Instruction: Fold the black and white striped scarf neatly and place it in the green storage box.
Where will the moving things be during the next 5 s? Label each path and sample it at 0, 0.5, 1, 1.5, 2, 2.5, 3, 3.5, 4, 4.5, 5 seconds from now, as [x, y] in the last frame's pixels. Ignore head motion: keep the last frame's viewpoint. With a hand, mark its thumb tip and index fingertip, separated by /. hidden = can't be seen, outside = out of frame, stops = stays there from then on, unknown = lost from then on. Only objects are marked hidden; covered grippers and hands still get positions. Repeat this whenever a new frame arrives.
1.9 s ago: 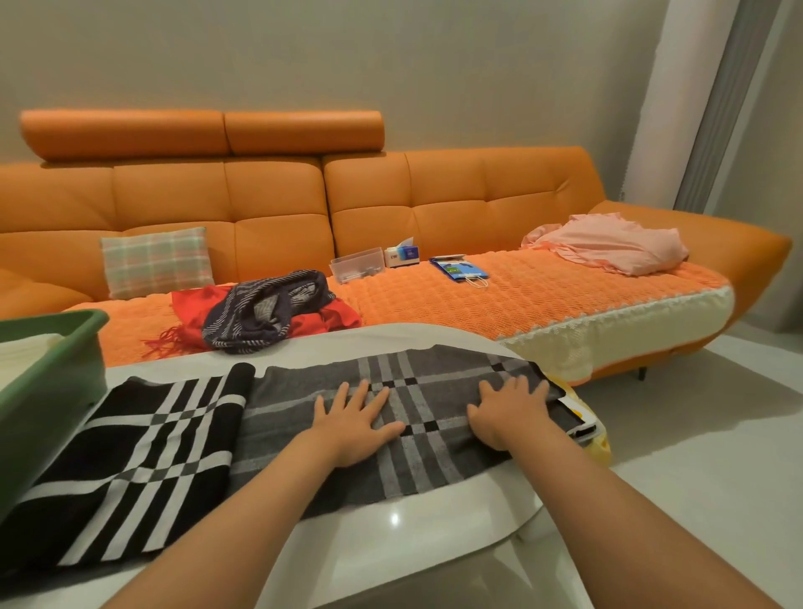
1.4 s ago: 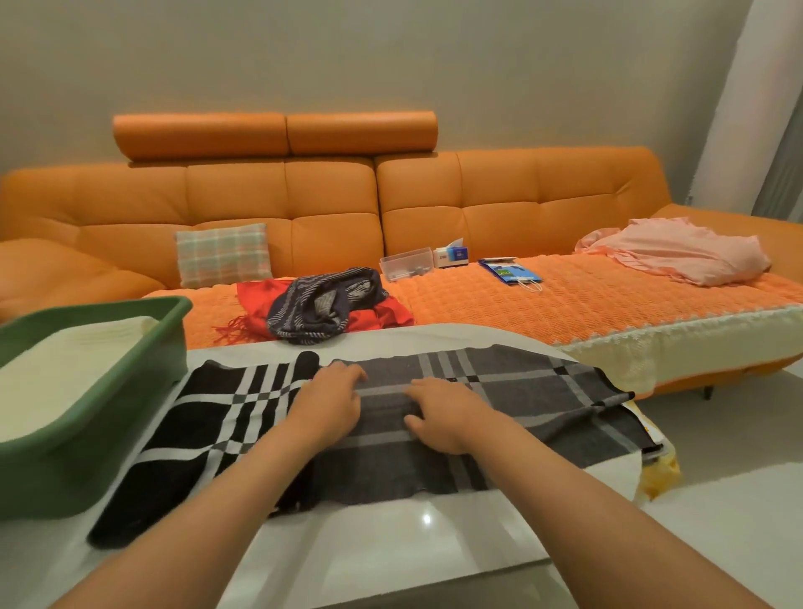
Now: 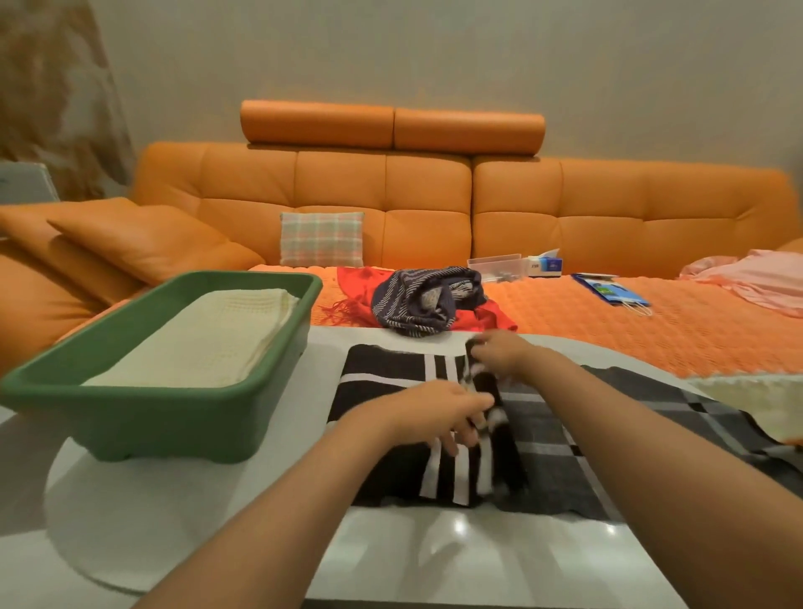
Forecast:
black and white plaid scarf: [521, 439] [532, 437] [518, 441] [502, 430] [502, 430] [527, 400] [534, 439] [475, 431] [476, 436] [470, 431] [444, 414]
left hand: [488, 402]/[479, 427] [422, 443]/[402, 402] [387, 396]/[374, 367] [432, 403]/[439, 376] [627, 389]/[640, 379] [674, 390]/[717, 375] [598, 337]/[613, 335] [520, 373]/[522, 365] [535, 383]/[522, 377] [513, 348]/[516, 337] [436, 399]/[425, 370]
right hand: [479, 352]/[469, 351] [456, 395]/[460, 372] [452, 388]/[453, 366] [464, 406]/[465, 374] [725, 428]/[711, 417] [746, 430]/[743, 439] [661, 381]/[650, 370] [561, 408]/[537, 396] [564, 407]/[542, 393] [543, 403]/[529, 387] [448, 453]/[446, 417]

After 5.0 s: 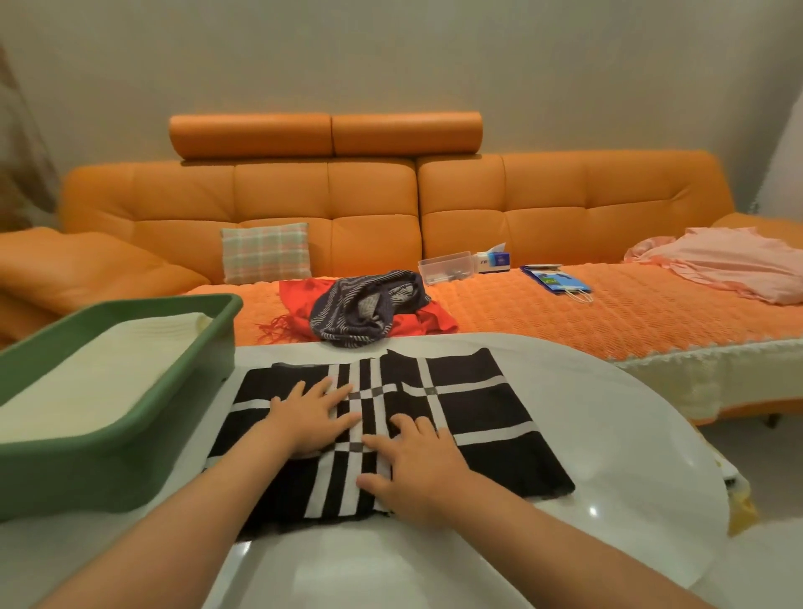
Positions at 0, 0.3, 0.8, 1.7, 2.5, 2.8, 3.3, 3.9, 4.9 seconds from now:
black and white plaid scarf: [374, 427] [386, 443] [397, 445] [393, 441] [339, 479] [328, 475] [327, 489] [352, 451] [358, 436]
left hand: [359, 414]/[351, 384] [371, 402]/[344, 396] [413, 369]/[409, 375] [426, 339]/[422, 338] [242, 453]/[258, 447] [222, 419]/[248, 421] [308, 463]/[303, 425] [358, 498]/[358, 438] [274, 494]/[299, 474]
right hand: [359, 473]/[364, 433] [441, 441]/[423, 423] [517, 393]/[503, 370] [485, 358]/[492, 368] [305, 528]/[297, 502] [286, 492]/[273, 497] [317, 478]/[305, 458] [359, 470]/[369, 426] [423, 416]/[420, 433]

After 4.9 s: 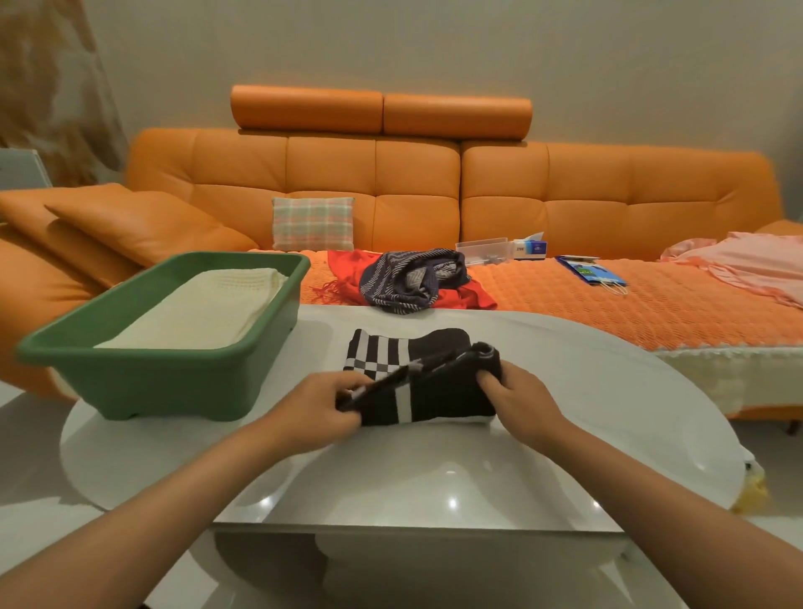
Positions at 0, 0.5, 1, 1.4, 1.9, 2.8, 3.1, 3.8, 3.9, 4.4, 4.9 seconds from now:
black and white plaid scarf: [420, 380] [428, 373] [415, 371] [424, 377] [429, 376] [418, 370] [420, 368] [325, 300] [274, 287] [170, 324] [163, 333]
left hand: [357, 414]/[380, 400] [376, 363]/[400, 340] [400, 411]/[408, 367] [374, 367]/[373, 366] [402, 347]/[407, 333] [393, 355]/[401, 335] [375, 386]/[399, 340] [261, 282]/[291, 258] [201, 273]/[235, 244] [65, 326]/[124, 305] [81, 329]/[92, 341]
right hand: [480, 368]/[475, 383] [480, 369]/[474, 340] [464, 410]/[447, 366] [482, 367]/[484, 371] [469, 332]/[483, 353] [437, 356]/[434, 334] [465, 397]/[438, 338] [376, 332]/[361, 282] [332, 311]/[313, 265] [182, 340]/[195, 292] [185, 328]/[185, 326]

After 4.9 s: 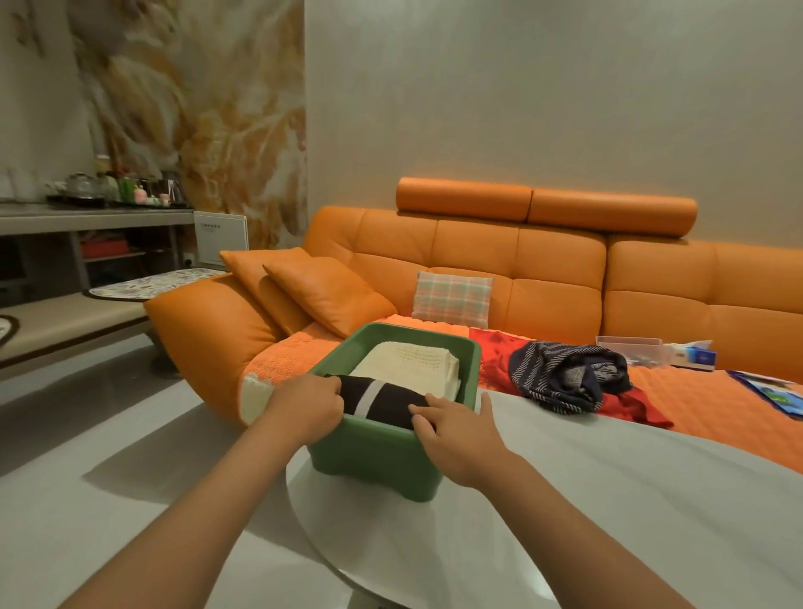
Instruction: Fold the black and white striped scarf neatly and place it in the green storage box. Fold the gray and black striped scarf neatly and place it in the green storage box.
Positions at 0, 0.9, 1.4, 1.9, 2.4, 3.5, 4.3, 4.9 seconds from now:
gray and black herringbone scarf: [567, 374] [567, 374] [567, 374] [571, 369] [574, 371] [586, 477] [545, 500] [562, 498]
left hand: [332, 391]/[334, 400] [380, 385]/[368, 372] [505, 332]/[496, 321] [575, 402]/[575, 381] [566, 389]/[566, 394] [575, 522]/[582, 523] [618, 538]/[624, 536] [633, 521]/[659, 472]
right hand: [419, 409]/[406, 403] [406, 403]/[414, 393] [535, 372]/[535, 364] [609, 419]/[596, 393] [585, 399]/[581, 391] [645, 501]/[622, 494] [686, 504]/[642, 474] [650, 483]/[646, 446]

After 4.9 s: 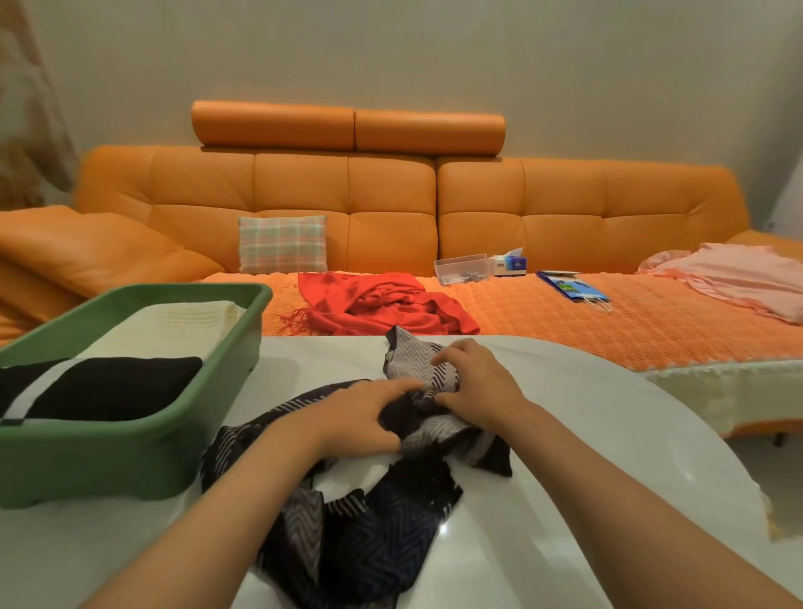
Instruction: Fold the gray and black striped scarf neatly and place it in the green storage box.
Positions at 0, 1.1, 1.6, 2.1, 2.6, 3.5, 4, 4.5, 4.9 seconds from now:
gray and black herringbone scarf: [364, 433] [434, 434] [444, 416] [405, 427] [410, 405] [400, 438] [412, 425] [415, 411] [401, 404]
left hand: [398, 443]/[428, 384] [436, 394]/[442, 344] [391, 416]/[412, 394] [335, 477]/[322, 424] [303, 376]/[316, 338] [308, 423]/[326, 413] [292, 344]/[308, 339] [303, 342]/[310, 342] [319, 368]/[332, 335]
right hand: [432, 395]/[430, 359] [487, 393]/[462, 347] [530, 421]/[520, 413] [413, 397]/[408, 407] [462, 356]/[470, 349] [412, 434]/[406, 424] [420, 364]/[419, 372] [433, 330]/[442, 346] [407, 383]/[401, 327]

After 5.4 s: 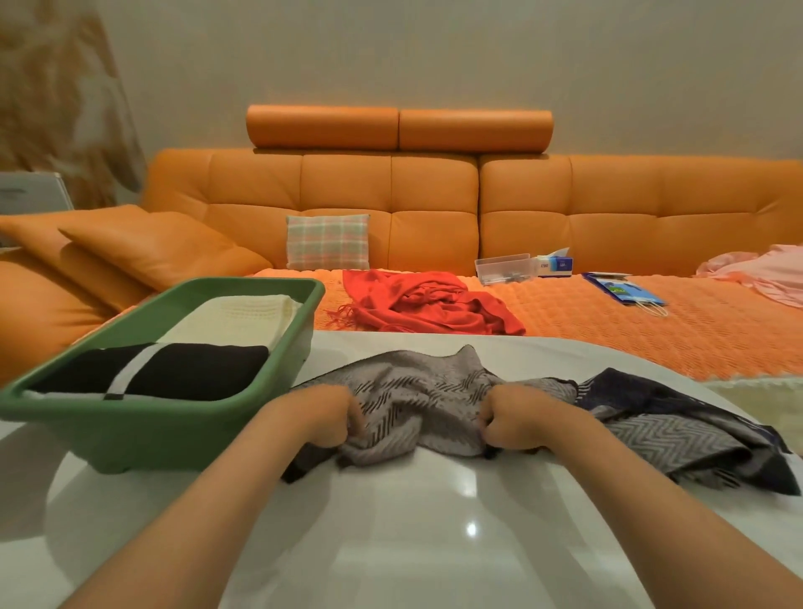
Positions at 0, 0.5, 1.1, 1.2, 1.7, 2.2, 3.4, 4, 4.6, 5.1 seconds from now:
gray and black herringbone scarf: [439, 404] [460, 425] [460, 416] [447, 413] [464, 408] [467, 419] [465, 432] [470, 426] [462, 433] [520, 442]
left hand: [333, 422]/[360, 426] [405, 408]/[373, 406] [579, 422]/[580, 381] [567, 410]/[575, 393] [619, 380]/[609, 330] [583, 425]/[557, 388] [420, 450]/[415, 445] [313, 486]/[325, 495] [345, 487]/[328, 449] [363, 382]/[364, 377]
right hand: [495, 434]/[493, 443] [502, 411]/[475, 386] [644, 427]/[620, 402] [660, 415]/[628, 398] [655, 382]/[669, 350] [600, 438]/[576, 412] [501, 442]/[495, 421] [417, 500]/[413, 507] [410, 494]/[402, 446] [439, 431]/[429, 400]

